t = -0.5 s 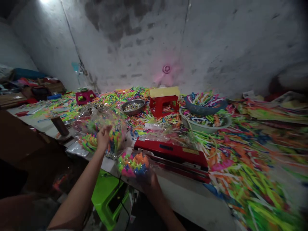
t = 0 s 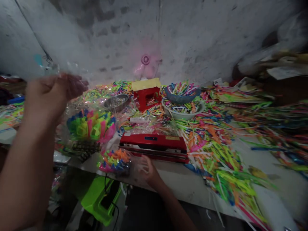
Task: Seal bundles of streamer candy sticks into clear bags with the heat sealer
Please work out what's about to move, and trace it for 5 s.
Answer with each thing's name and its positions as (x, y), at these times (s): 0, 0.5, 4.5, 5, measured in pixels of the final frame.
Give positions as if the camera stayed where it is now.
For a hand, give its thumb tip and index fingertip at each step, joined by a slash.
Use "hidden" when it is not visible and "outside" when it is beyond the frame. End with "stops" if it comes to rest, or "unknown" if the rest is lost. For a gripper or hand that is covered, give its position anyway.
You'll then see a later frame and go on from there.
clear bag of green, orange and pink sticks: (120, 152) (183, 184) (155, 183) (153, 182)
right hand: (137, 168)/(140, 155) (233, 170)/(215, 162) (176, 157)/(176, 160) (171, 153)/(173, 157)

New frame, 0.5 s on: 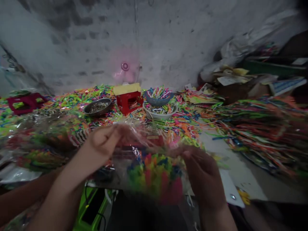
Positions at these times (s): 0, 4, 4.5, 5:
clear bag of green, orange and pink sticks: (154, 175) (138, 183) (135, 182) (135, 183)
right hand: (180, 154)/(172, 151) (156, 154)/(157, 157) (151, 152)/(154, 155) (151, 151)/(154, 155)

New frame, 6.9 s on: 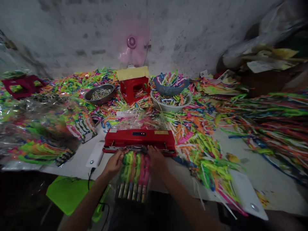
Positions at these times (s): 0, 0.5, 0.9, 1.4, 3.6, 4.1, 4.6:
clear bag of green, orange and pink sticks: (134, 172) (134, 172) (135, 174) (134, 176) (84, 185) (39, 164) hidden
clear bag of pink, orange and green sticks: (41, 151) (41, 151) (41, 151) (41, 151) (41, 151) (43, 157) (45, 161)
left hand: (124, 154)/(124, 157) (124, 137)/(125, 138) (121, 133)/(123, 135) (123, 134)/(125, 135) unknown
right hand: (151, 155)/(145, 149) (151, 156)/(145, 147) (151, 154)/(146, 145) (151, 155)/(145, 147) (121, 177)/(121, 177) (116, 163)/(115, 161) (57, 138)/(57, 135)

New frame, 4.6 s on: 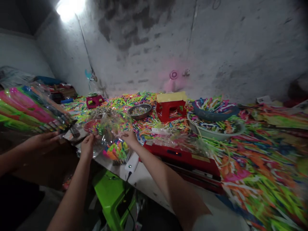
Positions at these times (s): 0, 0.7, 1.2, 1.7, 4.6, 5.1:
clear bag of pink, orange and green sticks: (116, 149) (176, 207) outside outside (175, 193) (172, 195)
left hand: (96, 133)/(97, 137) (122, 171)/(112, 172) outside (153, 201)/(156, 196) (160, 163)/(158, 164) (155, 155)/(153, 154)
right hand: (120, 136)/(120, 135) (194, 180)/(197, 188) outside outside (197, 175)/(197, 179) unknown

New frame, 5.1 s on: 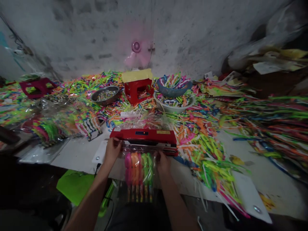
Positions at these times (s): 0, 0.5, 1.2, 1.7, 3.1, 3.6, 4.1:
clear bag of pink, orange and green sticks: (140, 173) (140, 173) (137, 172) (137, 172) (137, 169) (136, 163) (136, 170)
left hand: (121, 142)/(119, 141) (126, 133)/(125, 135) (125, 128)/(125, 134) (123, 128)/(124, 133) (132, 143)/(135, 141) unknown

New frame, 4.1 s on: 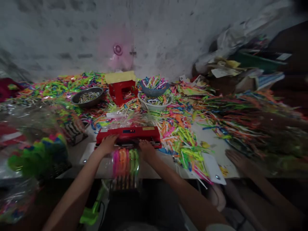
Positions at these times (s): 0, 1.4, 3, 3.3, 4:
clear bag of pink, orange and green sticks: (125, 166) (94, 166) (39, 184) hidden hidden
clear bag of green, blue and pink sticks: (38, 157) (38, 157) (147, 197) (128, 195) (132, 202)
left hand: (120, 146)/(122, 135) (74, 167)/(82, 161) (125, 183)/(128, 164) (102, 178)/(108, 178) (90, 180)/(93, 176)
right hand: (142, 149)/(138, 145) (111, 173)/(114, 159) (155, 171)/(155, 177) (159, 188)/(156, 174) (156, 168)/(148, 176)

